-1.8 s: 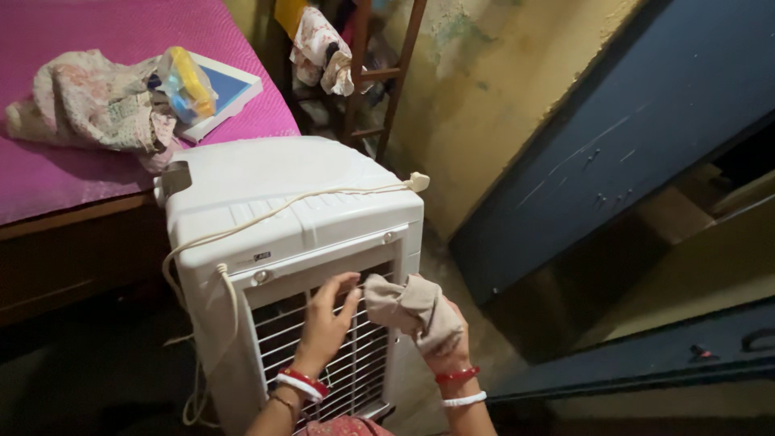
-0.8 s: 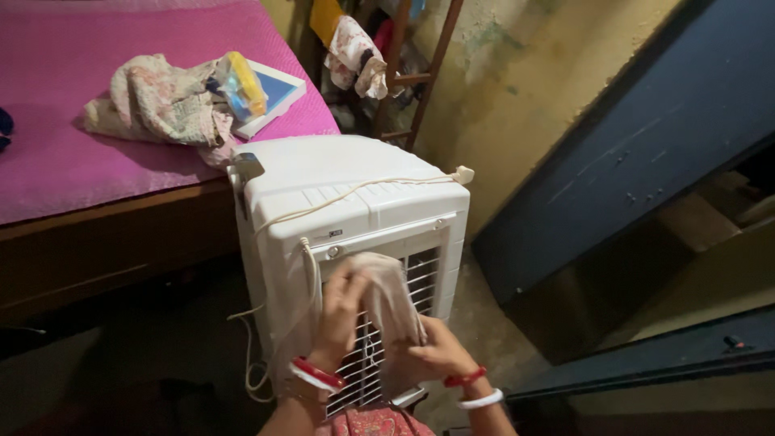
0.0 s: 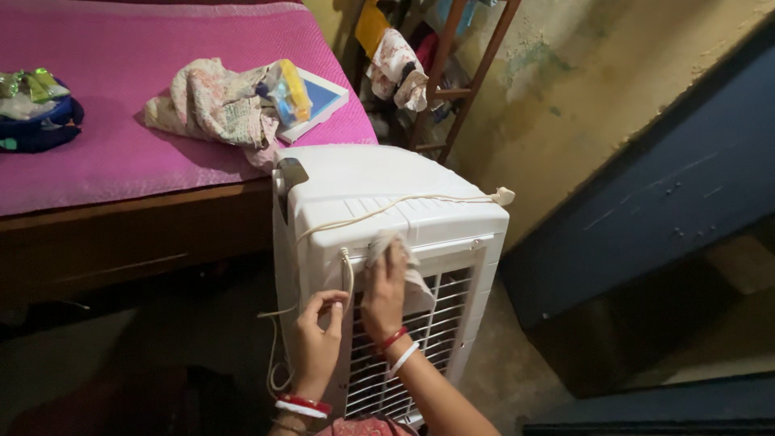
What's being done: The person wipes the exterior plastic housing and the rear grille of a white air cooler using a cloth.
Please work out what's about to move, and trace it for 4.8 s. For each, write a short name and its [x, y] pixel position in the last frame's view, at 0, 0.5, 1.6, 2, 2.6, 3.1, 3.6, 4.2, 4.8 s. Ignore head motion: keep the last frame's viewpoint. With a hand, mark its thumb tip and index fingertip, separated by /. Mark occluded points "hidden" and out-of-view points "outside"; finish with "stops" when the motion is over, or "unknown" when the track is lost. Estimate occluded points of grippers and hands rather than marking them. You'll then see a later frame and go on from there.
light grey cleaning cloth: [402, 266] [434, 247] [384, 284] [329, 262] [358, 273] [361, 311] [360, 286] [370, 281] [403, 268]
cream power cord with plug: [349, 291] [353, 287] [324, 297] [320, 293] [323, 291] [325, 293] [326, 296] [321, 289] [322, 284]
left hand: [339, 303]/[345, 295] [348, 303]/[341, 284] [323, 306]/[323, 294] [324, 298]/[322, 283] [324, 296]/[322, 285] [324, 300]/[322, 290] [324, 304]/[323, 294] [319, 297]/[319, 295] [315, 290]/[316, 290]
right hand: [369, 269]/[380, 241] [438, 266]/[439, 234] [390, 275]/[399, 263] [306, 297]/[310, 266] [309, 302]/[331, 263] [328, 350]/[331, 317] [323, 311]/[330, 284] [379, 287]/[379, 271] [405, 263]/[408, 248]

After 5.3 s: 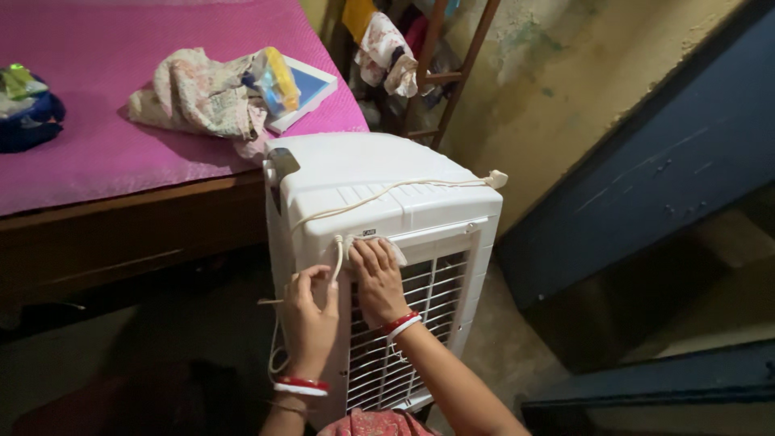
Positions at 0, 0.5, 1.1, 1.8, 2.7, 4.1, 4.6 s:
light grey cleaning cloth: [385, 249] [435, 236] [483, 210] [466, 280] [487, 227] [489, 247] [459, 256]
left hand: [332, 282]/[325, 272] [416, 268]/[416, 245] [426, 267]/[430, 232] [421, 267]/[426, 237] [419, 267]/[423, 238] [419, 269]/[421, 238] [407, 288]/[407, 257]
right hand: [364, 272]/[352, 243] [437, 248]/[441, 223] [472, 222]/[489, 202] [447, 295]/[474, 282] [482, 234]/[495, 225] [488, 250]/[479, 245] [430, 263]/[456, 247]

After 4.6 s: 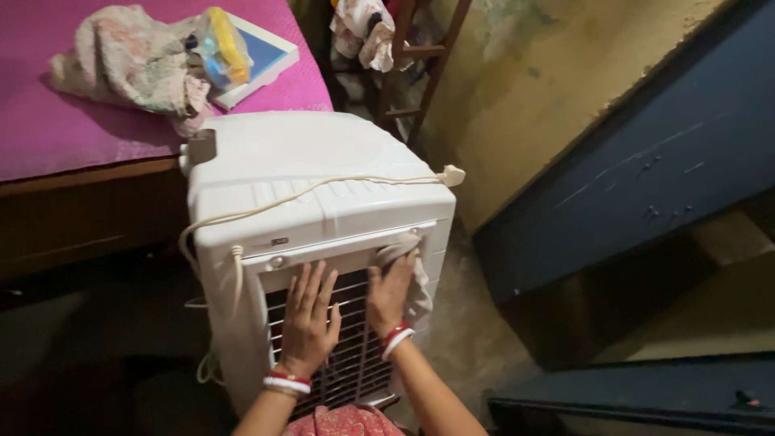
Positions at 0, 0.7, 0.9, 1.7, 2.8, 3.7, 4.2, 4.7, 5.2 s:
light grey cleaning cloth: [408, 264] [331, 310] [315, 287] [320, 304] [357, 271] [405, 260] [399, 271] [386, 280] [409, 255]
left hand: [336, 305]/[333, 272] [283, 337]/[257, 292] [286, 341]/[261, 292] [279, 337]/[257, 290] [316, 329]/[311, 282] [337, 317]/[343, 272] stops
right hand: [375, 271]/[407, 253] [280, 315]/[285, 283] [294, 315]/[298, 279] [321, 317]/[325, 295] [344, 291]/[358, 282] [410, 258]/[429, 246] [411, 256]/[415, 248] [394, 267]/[396, 257] [395, 262]/[419, 248]

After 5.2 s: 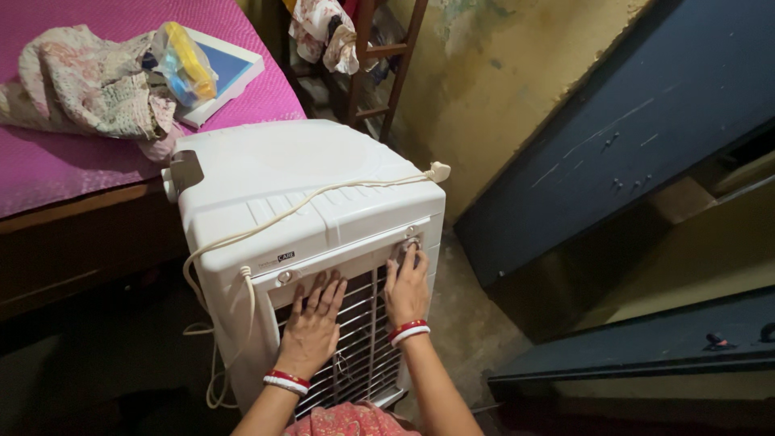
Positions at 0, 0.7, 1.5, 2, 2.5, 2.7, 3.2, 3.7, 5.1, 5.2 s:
light grey cleaning cloth: [404, 252] [371, 270] [388, 319] [379, 285] [373, 277] [374, 273] [367, 279] [381, 294] [337, 345] [332, 345]
left hand: [338, 326]/[341, 279] [334, 325]/[342, 279] [335, 322]/[343, 276] [335, 323]/[342, 276] [336, 326]/[342, 277] [336, 327]/[342, 277] [339, 332]/[343, 278] [334, 325]/[341, 278] [306, 342]/[310, 329] [287, 343]/[293, 331]
right hand: [391, 262]/[413, 244] [373, 284]/[373, 265] [413, 288]/[404, 292] [379, 256]/[387, 252] [380, 265]/[380, 256] [381, 256]/[387, 253] [377, 255]/[383, 257] [388, 271]/[390, 267] [366, 314]/[356, 312] [331, 319]/[323, 308]

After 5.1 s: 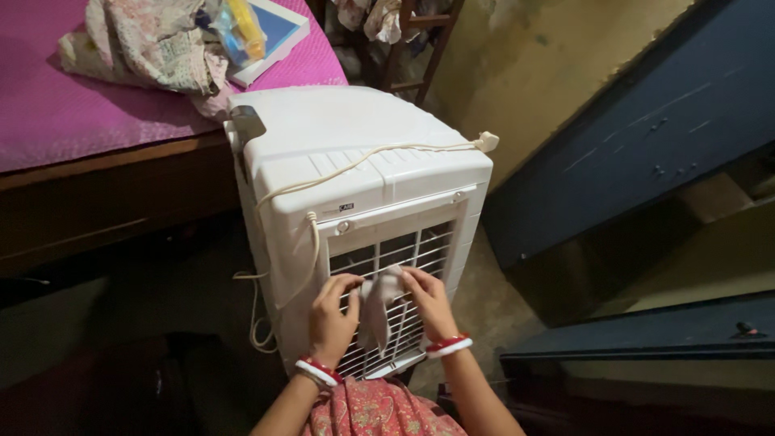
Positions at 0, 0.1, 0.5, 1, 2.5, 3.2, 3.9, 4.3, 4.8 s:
light grey cleaning cloth: [379, 300] [374, 301] [355, 299] [361, 299] [415, 275] [417, 289] [464, 289] [447, 316] [427, 265]
left hand: [353, 293]/[358, 282] [338, 293]/[344, 281] [320, 299]/[325, 285] [329, 299]/[334, 286] [398, 288]/[404, 268] [394, 282]/[400, 263] [457, 303]/[455, 280] [441, 313]/[453, 302] [421, 302]/[419, 264]
right hand: [405, 276]/[395, 273] [375, 276]/[367, 266] [356, 277]/[351, 266] [363, 274]/[360, 262] [435, 244]/[432, 236] [422, 250]/[422, 241] [484, 270]/[473, 271] [459, 297]/[444, 299] [426, 267]/[428, 248]

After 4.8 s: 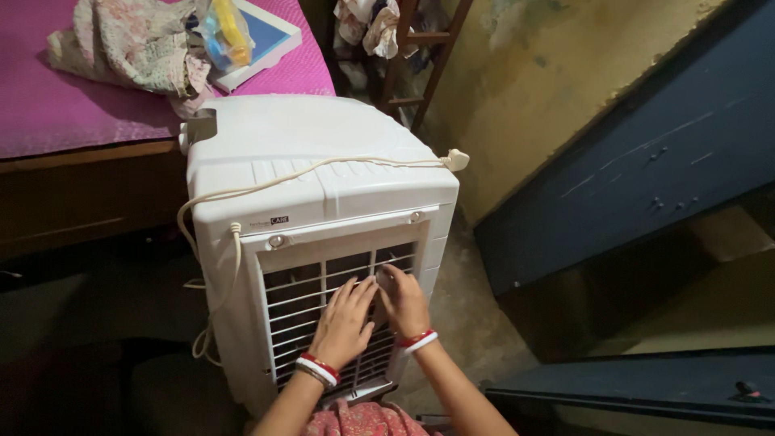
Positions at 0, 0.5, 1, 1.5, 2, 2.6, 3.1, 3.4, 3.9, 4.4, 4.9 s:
light grey cleaning cloth: [384, 286] [389, 294] [397, 296] [372, 307] [382, 306] [390, 335] [348, 322] [341, 318] [359, 313] [311, 333] [288, 332]
left hand: [371, 325]/[372, 284] [362, 332]/[363, 293] [359, 336]/[362, 298] [354, 340]/[355, 313] [353, 346]/[355, 322] [366, 334]/[369, 312] [335, 314]/[330, 305] [331, 328]/[332, 306] [347, 330]/[353, 297] [297, 334]/[300, 316] [264, 343]/[269, 328]
right hand: [383, 288]/[386, 268] [391, 283]/[394, 264] [411, 283]/[417, 271] [376, 303]/[376, 282] [384, 304]/[386, 282] [413, 311]/[399, 304] [361, 324]/[350, 305] [339, 318]/[338, 299] [360, 312]/[360, 292] [320, 332]/[316, 308] [301, 335]/[298, 304]

